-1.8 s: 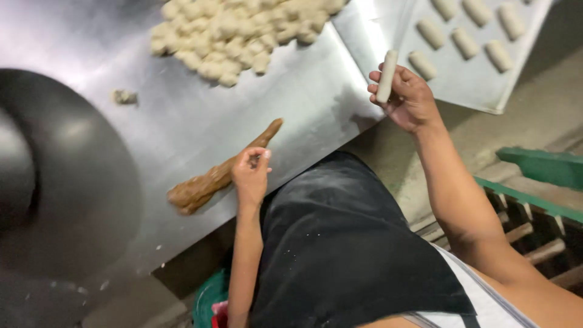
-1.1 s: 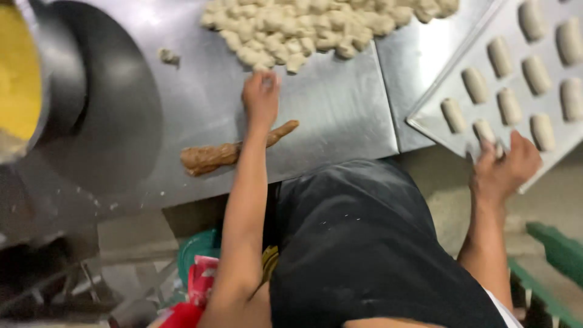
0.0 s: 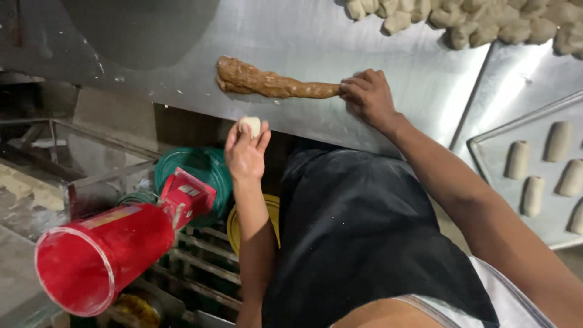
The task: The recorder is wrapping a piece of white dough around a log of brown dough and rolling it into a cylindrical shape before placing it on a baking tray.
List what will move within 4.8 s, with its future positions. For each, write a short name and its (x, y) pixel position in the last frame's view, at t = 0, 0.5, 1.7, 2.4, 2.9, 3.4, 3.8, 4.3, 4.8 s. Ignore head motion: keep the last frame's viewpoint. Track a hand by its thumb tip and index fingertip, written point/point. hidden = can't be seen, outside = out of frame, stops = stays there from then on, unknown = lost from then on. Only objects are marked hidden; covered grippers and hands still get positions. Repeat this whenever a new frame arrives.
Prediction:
brown dough log: (278, 85) (286, 75) stops
white dough piece: (250, 127) (273, 78) (433, 84) (429, 78) (420, 80) (411, 82) (405, 84) (408, 82) (411, 78)
small brown dough piece: hidden (383, 79) (440, 80) hidden hidden hidden hidden hidden hidden
left hand: (245, 127)/(246, 120) (274, 77)/(273, 69) (427, 96)/(435, 90) (370, 84)/(371, 80) (355, 83)/(355, 79) (359, 84)/(358, 80) (409, 73)/(411, 70) (404, 85)/(403, 76) (400, 79)/(406, 64)
right hand: (342, 96)/(342, 88) (379, 91)/(383, 71) (441, 94)/(444, 91) (418, 76)/(429, 65) (390, 49)/(418, 10) (386, 55)/(420, 19) (416, 78)/(420, 69) (407, 84)/(418, 73) (424, 86)/(420, 70)

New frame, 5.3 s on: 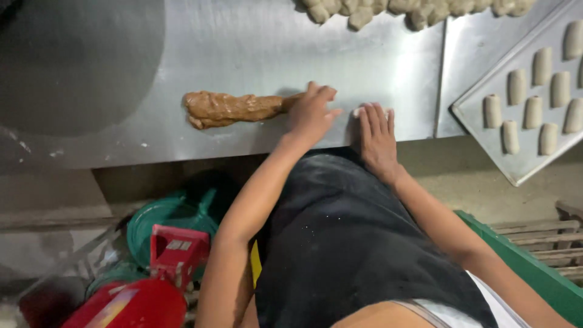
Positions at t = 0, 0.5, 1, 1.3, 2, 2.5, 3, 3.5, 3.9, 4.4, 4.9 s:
brown dough log: (253, 108) (253, 108) (253, 108) (253, 108) (253, 108) (253, 108) (253, 108) (253, 108) (253, 108) (253, 108) (230, 131)
white dough roll: (511, 137) (511, 137) (511, 137) (511, 137) (478, 162) (504, 162) (436, 143) outside outside outside outside
white dough piece: (363, 113) (351, 88) (422, 135) outside (532, 191) (551, 196) (478, 179) outside outside hidden hidden
metal baking tray with dough rolls: (533, 96) (533, 96) (533, 96) (533, 96) (545, 117) (555, 115) (494, 67) outside outside outside outside
left hand: (337, 113)/(331, 101) (257, 148)/(248, 145) (302, 129)/(297, 124) (339, 136)/(334, 131) (423, 133)/(414, 129) (471, 129)/(465, 104) (354, 112)/(367, 90) (68, 28)/(62, 1) outside (164, 70)/(159, 57) (227, 133)/(213, 115)
right hand: (362, 133)/(364, 109) (340, 97)/(367, 66) (430, 129)/(415, 117) (572, 210)/outside (502, 199)/(499, 201) (533, 214)/(526, 207) (492, 212)/(487, 172) (338, 161)/(336, 141) (347, 163)/(351, 148) (309, 134)/(313, 114) (252, 139)/(247, 124)

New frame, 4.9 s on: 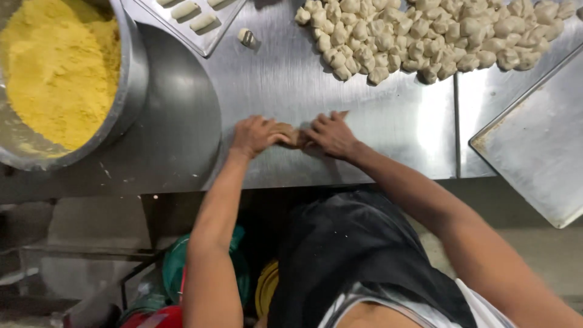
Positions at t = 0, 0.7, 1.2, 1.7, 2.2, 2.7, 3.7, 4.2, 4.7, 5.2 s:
brown dough log: (293, 137) (336, 125) (348, 134) (351, 135) (346, 108) (343, 109) (360, 114) stops
white dough piece: hidden hidden hidden hidden hidden (318, 15) (348, 118) (448, 126) (436, 137) (444, 131)
small brown dough piece: hidden hidden hidden hidden hidden hidden (450, 119) (458, 129) (436, 137) (445, 133)
left hand: (287, 142)/(274, 126) (377, 111)/(357, 79) (386, 161)/(389, 136) (388, 155)/(382, 128) (346, 33)/(351, 27) (317, 20)/(313, 9) (349, 117)/(347, 110) (449, 128)/(451, 115) (436, 134)/(424, 126) (426, 148)/(439, 143)
right hand: (309, 148)/(305, 134) (370, 116)/(385, 88) (391, 156)/(401, 129) (424, 158)/(422, 132) (424, 103)/(428, 89) (428, 101)/(432, 96) (454, 119)/(451, 114) (464, 127)/(473, 110) (454, 143)/(458, 129) (445, 123)/(448, 122)

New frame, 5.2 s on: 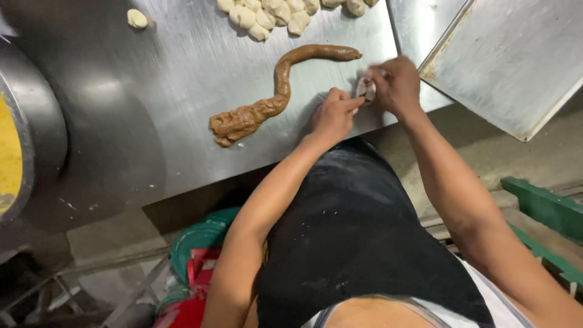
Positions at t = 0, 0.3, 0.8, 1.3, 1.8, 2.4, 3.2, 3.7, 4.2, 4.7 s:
white dough piece: (366, 89) (384, 92) (363, 98) (363, 94) (368, 96) (345, 115) (348, 110) (486, 65) outside hidden
left hand: (351, 111)/(363, 103) (338, 107)/(337, 99) (352, 93)/(356, 84) (361, 88)/(360, 69) (359, 97)/(362, 86) (330, 113)/(329, 99) (249, 131)/(244, 128) (277, 120)/(275, 118) (272, 128)/(268, 127) (235, 66)/(231, 62)
right hand: (366, 80)/(370, 76) (363, 58)/(389, 17) (368, 80)/(373, 61) (369, 90)/(371, 79) (376, 97)/(368, 88) (347, 135)/(346, 112) (346, 118)/(356, 99) (497, 64)/(491, 41) outside (534, 44)/(535, 38)

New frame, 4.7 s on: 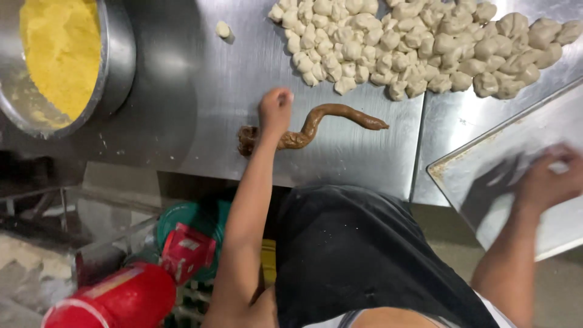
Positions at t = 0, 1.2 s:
brown dough log: (309, 128) (289, 126)
left hand: (291, 96)/(288, 92) (223, 180)/(220, 175)
right hand: (553, 160)/(555, 155) (361, 129)/(360, 125)

